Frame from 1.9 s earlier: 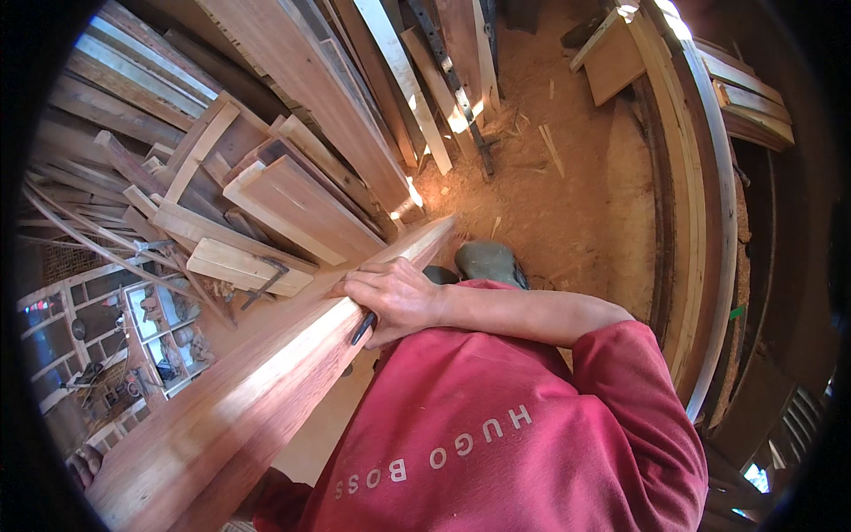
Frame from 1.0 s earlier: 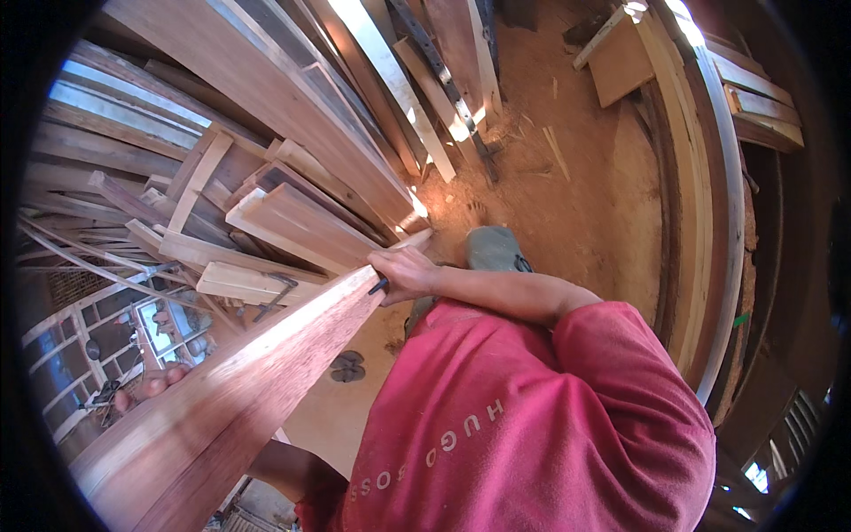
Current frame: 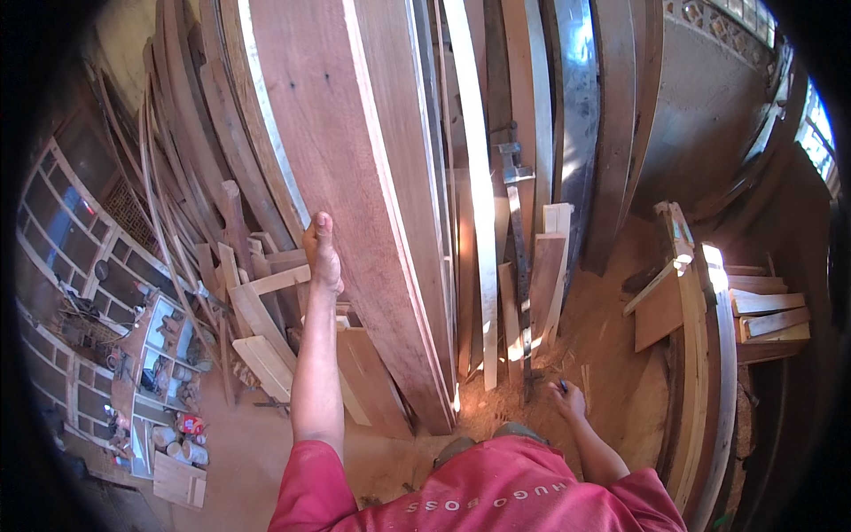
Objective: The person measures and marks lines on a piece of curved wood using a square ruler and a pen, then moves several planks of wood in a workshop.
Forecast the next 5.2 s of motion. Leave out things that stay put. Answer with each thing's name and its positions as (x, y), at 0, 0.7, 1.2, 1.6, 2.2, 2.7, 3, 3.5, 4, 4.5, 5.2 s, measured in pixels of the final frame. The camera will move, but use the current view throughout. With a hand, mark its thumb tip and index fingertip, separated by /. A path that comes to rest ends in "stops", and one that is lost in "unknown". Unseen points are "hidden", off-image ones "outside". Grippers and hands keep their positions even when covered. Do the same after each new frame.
long reddish wooden plank: (340, 180) (395, 168) (409, 225) (409, 225) (409, 225) hidden hidden hidden hidden hidden hidden
dark blue pen: (562, 387) (589, 425) (582, 474) outside outside outside outside (514, 522) outside hidden hidden
left hand: (320, 215)/(332, 223) (367, 173)/(352, 168) (376, 177)/(336, 186) (528, 462)/(536, 458) (720, 483)/(713, 474) (733, 441)/(732, 432) (720, 487)/(718, 482) (724, 522)/(721, 522) unknown
right hand: (550, 387)/(559, 387) (581, 423)/(582, 429) (578, 474)/(579, 479) outside outside outside outside (528, 517)/(521, 512) outside unknown

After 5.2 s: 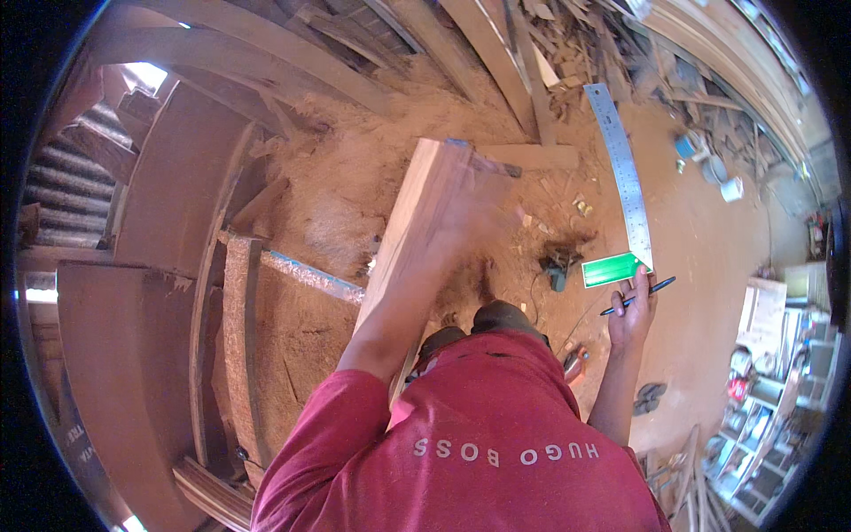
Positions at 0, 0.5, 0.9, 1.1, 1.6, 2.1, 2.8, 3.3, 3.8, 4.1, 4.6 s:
dark blue pen: (638, 295) (494, 191) (478, 194) (481, 189) (481, 185) (480, 186) (479, 186) (479, 185) (471, 123) (429, 131) (450, 136)
steel try square with green handle: (633, 213) (440, 168) (426, 171) (428, 165) (433, 160) (433, 161) (432, 161) (433, 162) (429, 163) stops
left hand: (506, 213)/(491, 182) (463, 223)/(439, 185) (462, 230)/(441, 180) (460, 225)/(438, 179) (457, 228)/(437, 177) (457, 225)/(436, 177) (458, 224)/(437, 177) (459, 225)/(438, 176) (460, 225)/(441, 176) (467, 223)/(444, 174) (471, 220)/(449, 173)
right hand: (640, 259)/(634, 255) (476, 190)/(472, 195) (455, 194)/(450, 201) (458, 188)/(450, 197) (456, 186)/(449, 188) (455, 186)/(449, 189) (456, 185)/(448, 190) (458, 186)/(455, 194) (463, 113)/(461, 125) (420, 134)/(421, 134) (442, 142)/(442, 141)

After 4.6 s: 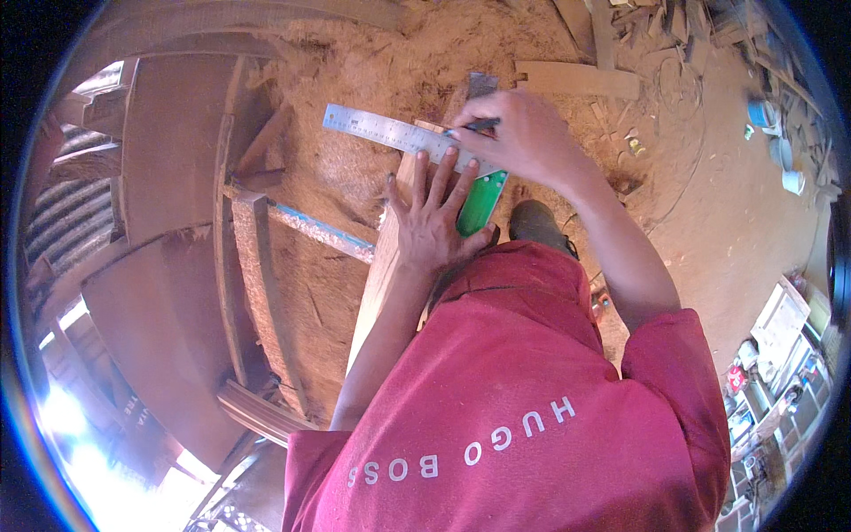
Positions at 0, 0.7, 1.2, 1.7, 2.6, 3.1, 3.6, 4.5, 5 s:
dark blue pen: (475, 125) (389, 92) (614, 166) (531, 239) (463, 286) (462, 288) (461, 287) (442, 273) (450, 286)
steel try square with green handle: (439, 148) (443, 145) (444, 147) (399, 259) (403, 267) (403, 270) (402, 268) stops
left hand: (494, 225)/(473, 162) (495, 224)/(475, 161) (485, 224)/(471, 161) (436, 317)/(422, 274) (437, 317)/(415, 272) (438, 317)/(414, 272) (437, 316)/(413, 271) (441, 318)/(423, 274) unknown
right hand: (460, 139)/(462, 129) (391, 110)/(407, 100) (590, 178)/(584, 184) (518, 251)/(510, 251) (434, 297)/(430, 291) (435, 299)/(429, 296) (435, 299)/(430, 299) (425, 284)/(428, 267) (432, 295)/(437, 280)

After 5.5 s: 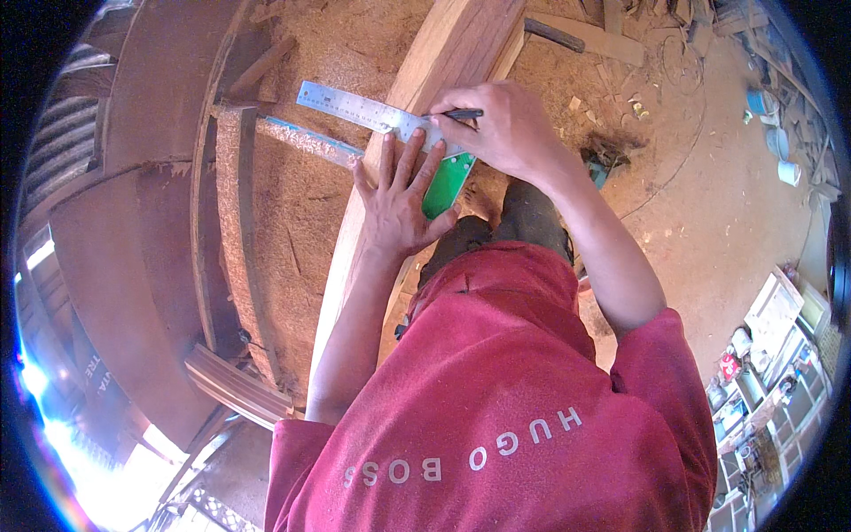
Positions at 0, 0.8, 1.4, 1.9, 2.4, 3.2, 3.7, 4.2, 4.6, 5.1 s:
dark blue pen: (456, 114) (586, 173) (589, 168) (583, 156) (502, 116) (490, 107) (556, 136) (603, 211) (517, 249) (375, 236)
steel try square with green handle: (410, 128) (413, 130) (416, 126) (413, 127) (414, 126) (412, 123) (414, 121) (427, 226) (307, 388) (359, 437)
left hand: (460, 209)/(439, 145) (449, 205)/(432, 142) (453, 202)/(432, 139) (449, 205)/(429, 141) (447, 205)/(434, 141) (454, 206)/(441, 139) (458, 205)/(444, 138) (432, 294)/(415, 263) (316, 390)/(316, 380) (367, 440)/(362, 430)
right hand: (436, 123)/(440, 112) (567, 170)/(569, 168) (571, 162)/(572, 161) (564, 149)/(564, 150) (479, 120)/(478, 111) (467, 115)/(472, 108) (536, 140)/(539, 141) (591, 202)/(577, 209) (505, 239)/(494, 248) (366, 254)/(368, 245)

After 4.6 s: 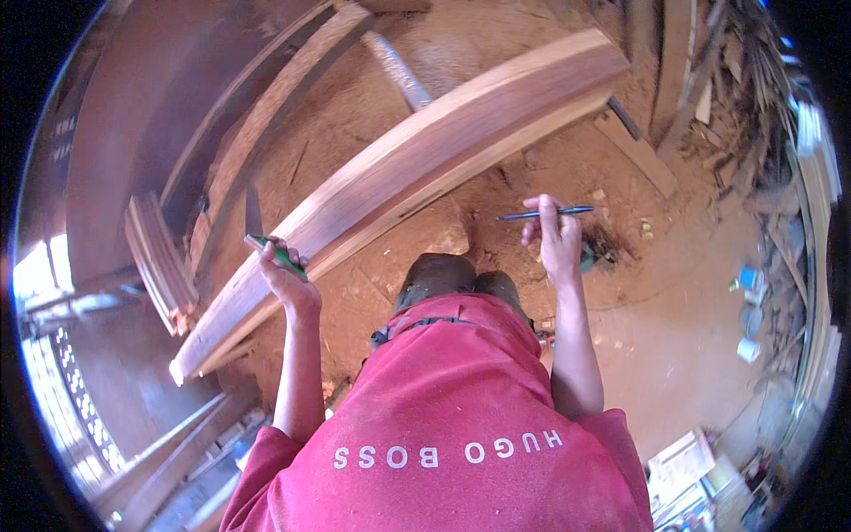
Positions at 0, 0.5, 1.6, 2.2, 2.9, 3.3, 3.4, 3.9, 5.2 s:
dark blue pen: (547, 213) (437, 142) (354, 270) (339, 269) (338, 278) (337, 279) (339, 278) (392, 319) (333, 250)
steel try square with green handle: (262, 239) (265, 339) (310, 240) (311, 232) (310, 237) (310, 234) stops
left hand: (270, 245)/(276, 239) (271, 346)/(272, 334) (319, 307)/(306, 260) (312, 285)/(316, 246) unknown
right hand: (544, 196)/(526, 206) (418, 151)/(422, 148) (330, 277)/(329, 274) (310, 272)/(314, 268) (310, 274)/(308, 270) (311, 274)/(310, 269) (311, 274)/(311, 269) (385, 306)/(384, 293) (318, 250)/(327, 244)

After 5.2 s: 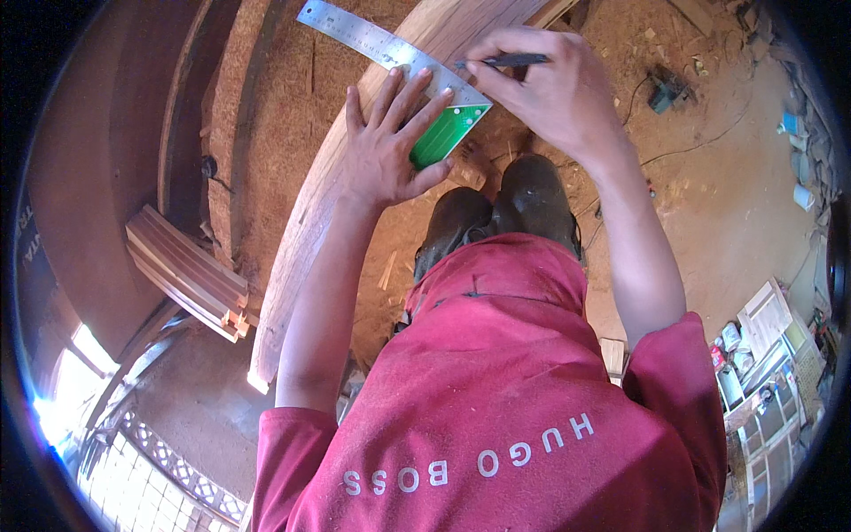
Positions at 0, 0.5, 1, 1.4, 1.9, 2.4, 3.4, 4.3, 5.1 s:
dark blue pen: (505, 61) (509, 59) (587, 125) (571, 157) (568, 160) (567, 143) (512, 85) (572, 172) (546, 212)
steel try square with green handle: (418, 66) (420, 66) (419, 70) (416, 75) (416, 74) (415, 75) (412, 73) (379, 115) (391, 108)
left hand: (454, 162)/(452, 93) (455, 163)/(452, 94) (446, 166)/(449, 97) (439, 168)/(440, 101) (436, 164)/(440, 97) (440, 166)/(435, 98) (448, 170)/(446, 100) (408, 203)/(410, 141) (417, 194)/(412, 129)
right hand: (477, 68)/(485, 57) (479, 64)/(487, 55) (563, 125)/(567, 117) (552, 154)/(555, 144) (547, 157)/(549, 147) (544, 140)/(548, 133) (473, 84)/(482, 74) (555, 172)/(556, 162) (529, 202)/(533, 196)

